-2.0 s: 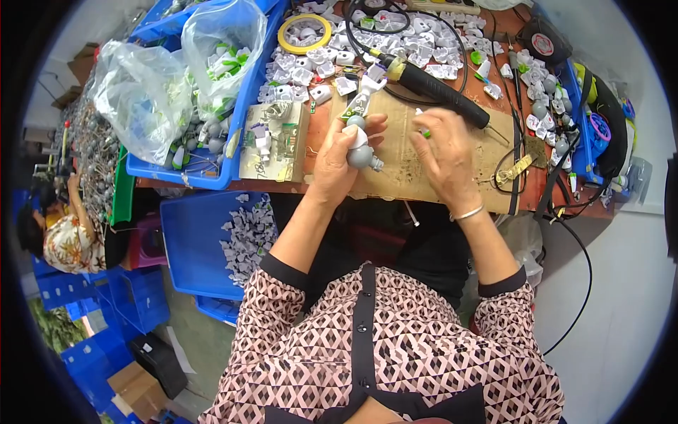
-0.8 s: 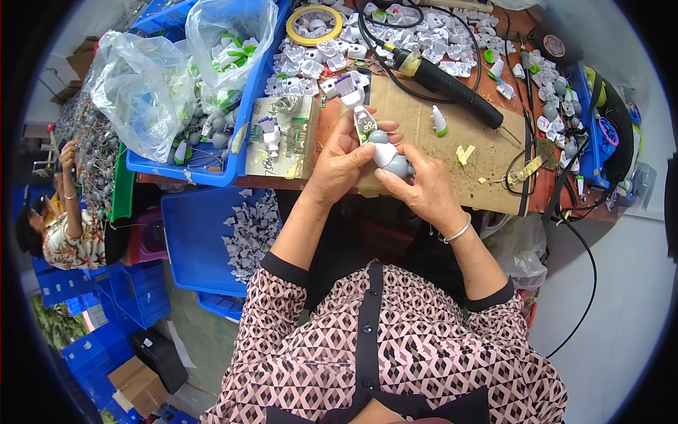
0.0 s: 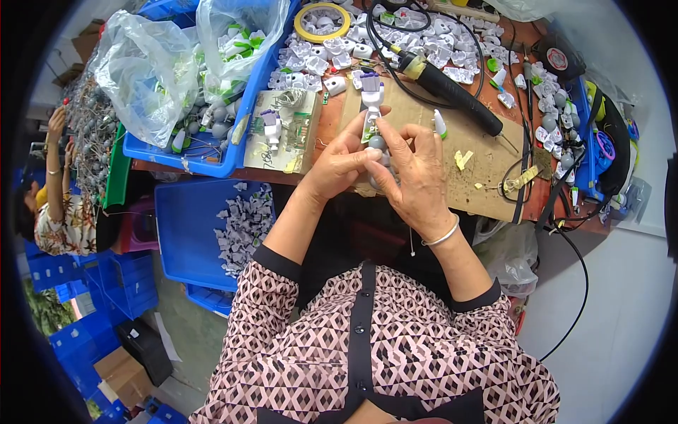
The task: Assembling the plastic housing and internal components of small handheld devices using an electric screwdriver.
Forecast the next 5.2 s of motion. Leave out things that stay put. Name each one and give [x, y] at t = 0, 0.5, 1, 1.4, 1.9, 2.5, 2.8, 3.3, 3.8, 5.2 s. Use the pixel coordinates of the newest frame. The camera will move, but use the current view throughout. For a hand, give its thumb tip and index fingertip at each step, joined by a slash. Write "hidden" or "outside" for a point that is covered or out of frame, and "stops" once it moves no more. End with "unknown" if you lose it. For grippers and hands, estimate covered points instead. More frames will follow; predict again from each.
white and grey toy arm assembly with wire: [373, 127] [368, 120] [368, 133] [366, 131] [364, 135] [360, 131] [370, 132] [375, 132] [373, 130] [403, 119]
white and green housing shell: [440, 124] [440, 124] [439, 125] [441, 124] [456, 118] [496, 91] [469, 112] [448, 100] [415, 88] hidden
left hand: [380, 151]/[387, 108] [373, 148]/[381, 107] [369, 147]/[378, 107] [368, 148]/[377, 107] [364, 151]/[370, 110] [362, 150]/[369, 110] [370, 149]/[379, 109] [376, 149]/[388, 111] [376, 148]/[387, 109] [401, 129]/[409, 101]
right hand: [375, 164]/[385, 121] [369, 165]/[373, 131] [439, 132]/[442, 114] [441, 126]/[438, 114] [463, 122]/[453, 106] [503, 89]/[483, 82] [476, 100]/[463, 92] [434, 105]/[431, 84] [401, 87]/[400, 90] unknown

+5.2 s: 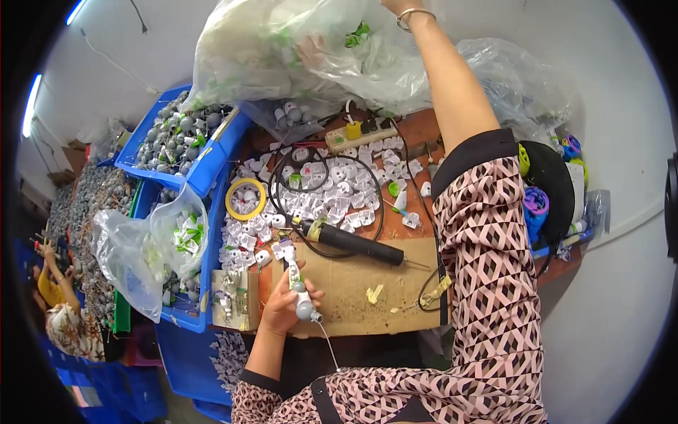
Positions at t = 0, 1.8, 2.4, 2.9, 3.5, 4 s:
white and grey toy arm assembly with wire: [297, 283] [284, 283] [280, 282] [282, 279] [281, 281] [275, 286]
large clear bag stuffed with plastic: [291, 48] [221, 83] [224, 65] [226, 71] [239, 62] [224, 77]
left hand: [293, 294]/[301, 263] [284, 296]/[287, 266] stops
right hand: [370, 1]/outside [285, 171]/[284, 161] outside [260, 28]/[258, 24] [291, 1]/outside [272, 11]/[277, 11]

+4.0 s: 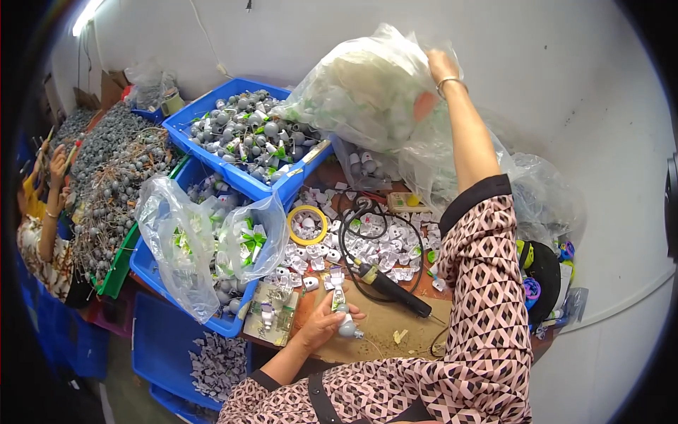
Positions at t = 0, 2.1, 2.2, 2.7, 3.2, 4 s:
white and grey toy arm assembly with wire: [340, 304] [352, 305] stops
clear plastic bag of green and white shells: hidden [359, 90] [300, 75] [209, 149] [209, 149] [221, 140]
large clear bag stuffed with plastic: [366, 93] [334, 104] stops
left hand: [348, 315]/[350, 289] [355, 313]/[358, 286] stops
right hand: [432, 59]/[433, 59] outside outside [311, 137]/[284, 124] outside [260, 154]/[251, 148]

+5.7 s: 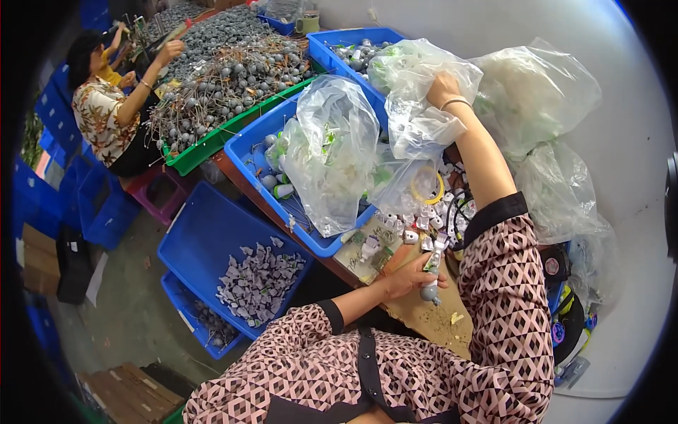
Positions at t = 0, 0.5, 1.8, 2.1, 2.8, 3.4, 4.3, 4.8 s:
white and grey toy arm assembly with wire: [432, 268] [429, 269] [406, 276] [408, 280] [420, 294] [420, 299] [430, 303] [429, 306]
white and green housing shell: hidden hidden [441, 295] [439, 296] [431, 299] [426, 301] [431, 302] [431, 305]
left hand: [435, 277]/[440, 255] [431, 277]/[437, 252] [412, 287]/[416, 264] [412, 291]/[416, 268] [423, 309]/[424, 279] [421, 313]/[429, 291] [426, 317]/[440, 283] [418, 312]/[447, 290]
right hand: [425, 83]/[427, 81] [424, 84]/[426, 83] [451, 296]/[455, 291] [443, 303]/[447, 296] [434, 298]/[431, 296] [430, 299]/[426, 297] [435, 298]/[430, 292] [457, 303]/[454, 295]

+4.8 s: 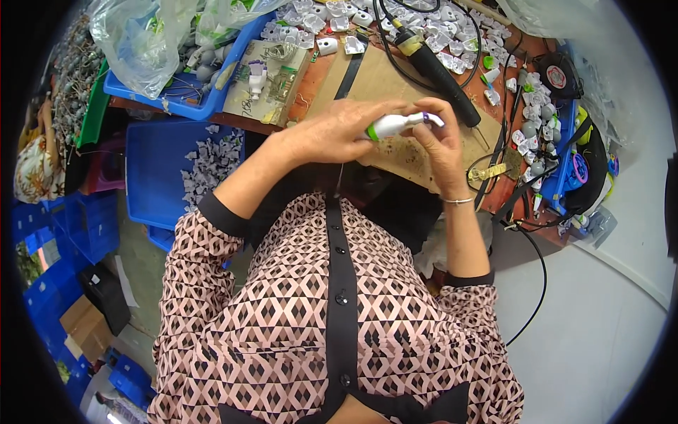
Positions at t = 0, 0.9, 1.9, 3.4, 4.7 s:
white and grey toy arm assembly with wire: [381, 129] [363, 135] [393, 120] [356, 119] [354, 110]
white and green housing shell: [386, 127] [371, 125] [388, 116] [363, 106] [359, 93]
left hand: [371, 141]/[404, 101] [376, 116]/[376, 142] [397, 136]/[387, 107] [362, 88]/[376, 118] [362, 112]/[357, 91]
right hand: [422, 117]/[417, 106] [407, 86]/[387, 87] [419, 141]/[422, 127] [389, 72]/[379, 76] [354, 96]/[369, 86]

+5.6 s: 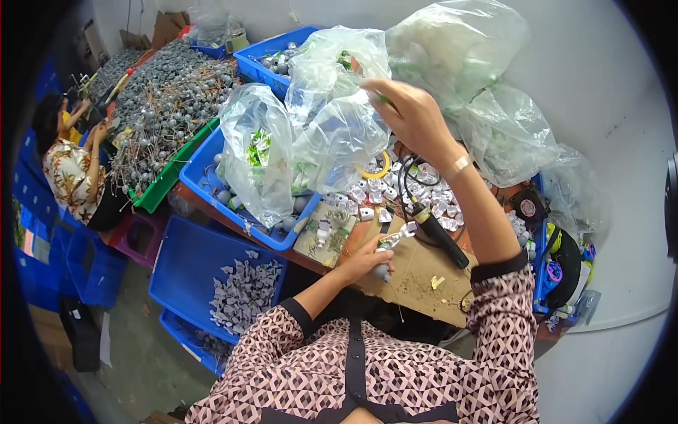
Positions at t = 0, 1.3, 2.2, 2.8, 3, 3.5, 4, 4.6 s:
white and grey toy arm assembly with wire: [387, 249] [399, 242] [399, 253] [398, 249] [401, 245] [389, 241] [389, 237] [392, 249]
white and green housing shell: hidden hidden hidden hidden hidden [432, 182] [420, 260] [421, 258]
clear plastic bag of green and white shells: [337, 69] [337, 69] [340, 65] [345, 63] [347, 73] [331, 115] stops
left hand: [393, 253]/[397, 240] [399, 251]/[402, 237] [407, 254]/[411, 237] [406, 253]/[411, 235] [405, 255]/[411, 237] [393, 244]/[396, 229] [391, 244]/[395, 233] [395, 258]/[399, 239]
right hand: [381, 101]/[374, 87] [476, 24]/[478, 16] [329, 58]/[328, 48] [326, 61]/[327, 52] [345, 76]/[344, 67] [438, 178]/[429, 173] [407, 254]/[416, 247] [395, 279]/[396, 267]

